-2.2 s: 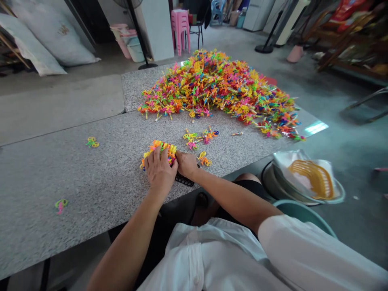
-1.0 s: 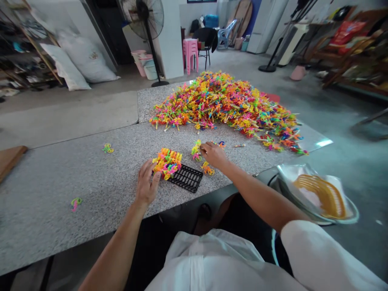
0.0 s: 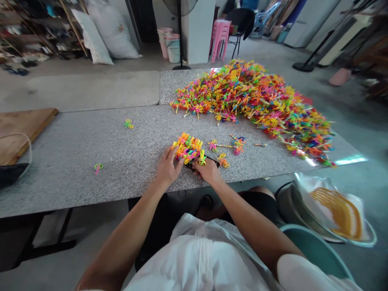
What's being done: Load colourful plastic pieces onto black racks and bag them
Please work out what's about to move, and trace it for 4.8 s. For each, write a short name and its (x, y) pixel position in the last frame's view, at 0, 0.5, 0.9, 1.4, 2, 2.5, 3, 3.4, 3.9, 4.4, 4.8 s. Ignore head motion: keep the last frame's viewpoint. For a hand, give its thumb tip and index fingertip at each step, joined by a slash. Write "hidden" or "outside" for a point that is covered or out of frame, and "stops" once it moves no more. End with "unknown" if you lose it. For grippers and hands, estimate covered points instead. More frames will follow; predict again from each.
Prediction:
green and yellow plastic piece: (201, 158) (197, 158) (198, 159) (196, 159) (194, 159) (193, 158) (187, 177) stops
left hand: (182, 159)/(178, 147) (183, 160)/(179, 147) (184, 160)/(180, 147) (184, 160)/(180, 147) (183, 159)/(178, 147) (179, 155)/(176, 144) (176, 163)/(171, 153) (184, 163)/(172, 144) (186, 158)/(168, 140) (186, 158)/(169, 139) (184, 173)/(180, 161)
right hand: (195, 163)/(194, 164) (195, 165)/(195, 168) (194, 165)/(195, 169) (194, 165)/(194, 167) (193, 164)/(194, 167) (201, 164)/(199, 165) (196, 166)/(194, 162) (190, 162)/(191, 161) (187, 161)/(188, 159) (187, 160)/(188, 158) (200, 169)/(198, 165)

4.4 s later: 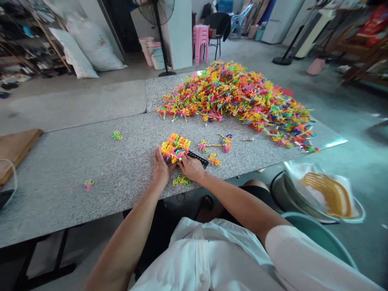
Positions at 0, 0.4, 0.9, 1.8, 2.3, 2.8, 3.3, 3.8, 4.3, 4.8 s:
green and yellow plastic piece: (181, 181) (182, 180) (181, 180) (186, 182) (189, 180) (189, 181) (189, 177) (189, 157) (186, 158) (182, 157)
left hand: (178, 162)/(159, 146) (176, 177)/(172, 166) (179, 183)/(177, 180) (190, 184)/(187, 184) (189, 181)/(187, 188) (188, 180)/(184, 190) (188, 178)/(181, 185) (171, 169)/(172, 166) (173, 170)/(175, 167) (173, 167)/(173, 163)
right hand: (178, 164)/(180, 162) (192, 172)/(190, 167) (194, 188)/(191, 186) (196, 182)/(193, 181) (197, 183)/(193, 181) (194, 187)/(189, 183) (196, 183)/(192, 179) (185, 163)/(183, 165) (183, 165)/(186, 165) (182, 164)/(185, 165)

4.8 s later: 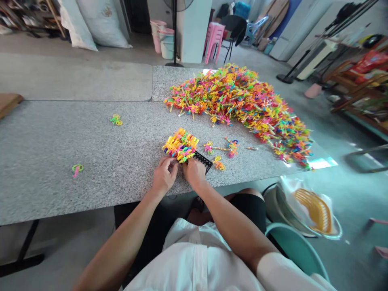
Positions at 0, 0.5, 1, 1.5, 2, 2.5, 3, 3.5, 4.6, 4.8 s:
pink and yellow plastic piece: (209, 148) (209, 148) (209, 148) (209, 148) (209, 148) (208, 147) (207, 138) (206, 142) (196, 146) (194, 146)
left hand: (176, 164)/(176, 160) (177, 165)/(176, 163) (175, 163)/(174, 161) (169, 159)/(169, 158) (170, 159)/(170, 158) (162, 156)/(162, 151) (163, 157)/(164, 155) (168, 158)/(167, 155) (186, 159)/(184, 151) (190, 157)/(188, 148)
right hand: (184, 163)/(186, 164) (184, 162)/(186, 165) (183, 161)/(184, 164) (182, 160)/(183, 162) (182, 160)/(182, 162) (216, 148)/(215, 147) (213, 148)/(213, 147) (206, 153)/(208, 154) (195, 151)/(194, 152) (195, 151)/(193, 152)

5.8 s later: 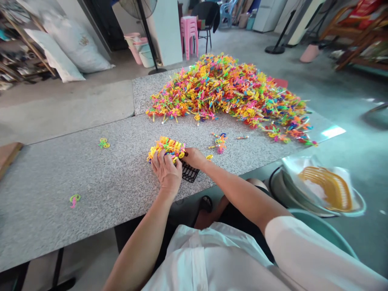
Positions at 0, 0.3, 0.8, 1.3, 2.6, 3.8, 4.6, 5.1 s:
orange and yellow plastic piece: (210, 158) (210, 158) (210, 158) (210, 158) (210, 158) (203, 166) (193, 168) (194, 175)
small white stick: (242, 137) (242, 137) (242, 137) (242, 137) (242, 137) (242, 137) (213, 154) (201, 173)
left hand: (176, 160)/(173, 157) (177, 161)/(173, 156) (178, 159)/(174, 155) (178, 160)/(179, 155) (173, 162)/(170, 154) (203, 170)/(201, 163) (196, 168)/(193, 167) (196, 173)/(194, 174)
right hand: (182, 157)/(181, 159) (182, 157)/(181, 158) (182, 156)/(180, 157) (182, 156)/(181, 158) (199, 149)/(197, 152) (216, 151)/(212, 150) (214, 158)/(215, 156) (202, 174)/(199, 174)

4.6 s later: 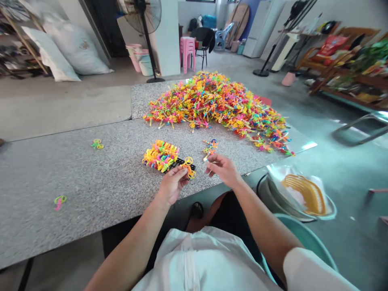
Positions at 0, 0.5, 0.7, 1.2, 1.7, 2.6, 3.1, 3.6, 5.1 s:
orange and yellow plastic piece: (189, 168) (188, 175) (188, 176) (189, 176) (192, 178) (186, 181) (178, 182) (183, 182) (167, 165)
small white stick: (206, 158) (195, 175) (194, 175) (196, 176) (198, 177) (195, 182) (186, 182) (189, 184) hidden
left hand: (190, 169)/(187, 170) (190, 174)/(188, 176) (191, 175)/(188, 177) (192, 176)/(190, 180) (195, 176)/(191, 179) (188, 179)/(185, 183) (182, 182)/(181, 183) (185, 182)/(185, 184) (151, 168)/(148, 158)
right hand: (207, 161)/(208, 160) (196, 175)/(192, 175) (195, 176)/(192, 175) (195, 179)/(194, 179) (197, 178)/(198, 177) (193, 184)/(191, 183) (186, 185)/(183, 187) (186, 190)/(188, 195) (172, 172)/(172, 172)

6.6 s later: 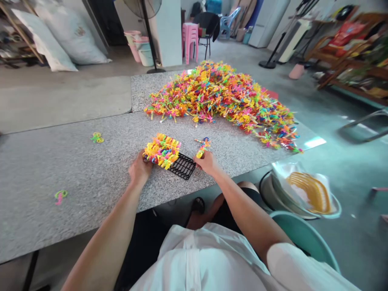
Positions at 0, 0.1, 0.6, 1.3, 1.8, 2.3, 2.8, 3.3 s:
pink, orange and green plastic piece: (202, 150) (193, 151) (178, 150) hidden hidden hidden hidden hidden
blue and orange plastic piece: (206, 141) (206, 141) (206, 141) (207, 139) (198, 145) (197, 147) (193, 153) (163, 170)
left hand: (151, 160)/(145, 151) (151, 160)/(145, 151) (150, 160)/(145, 151) (151, 159)/(146, 151) (151, 159)/(145, 151) (152, 160)/(147, 151) (151, 160)/(146, 151) (153, 162)/(152, 161)
right hand: (193, 157)/(196, 159) (187, 157)/(189, 158) (180, 157)/(180, 153) (197, 146)/(195, 145) (200, 153)/(199, 154) (201, 155)/(201, 157) (190, 157)/(194, 159) (178, 168)/(178, 170)

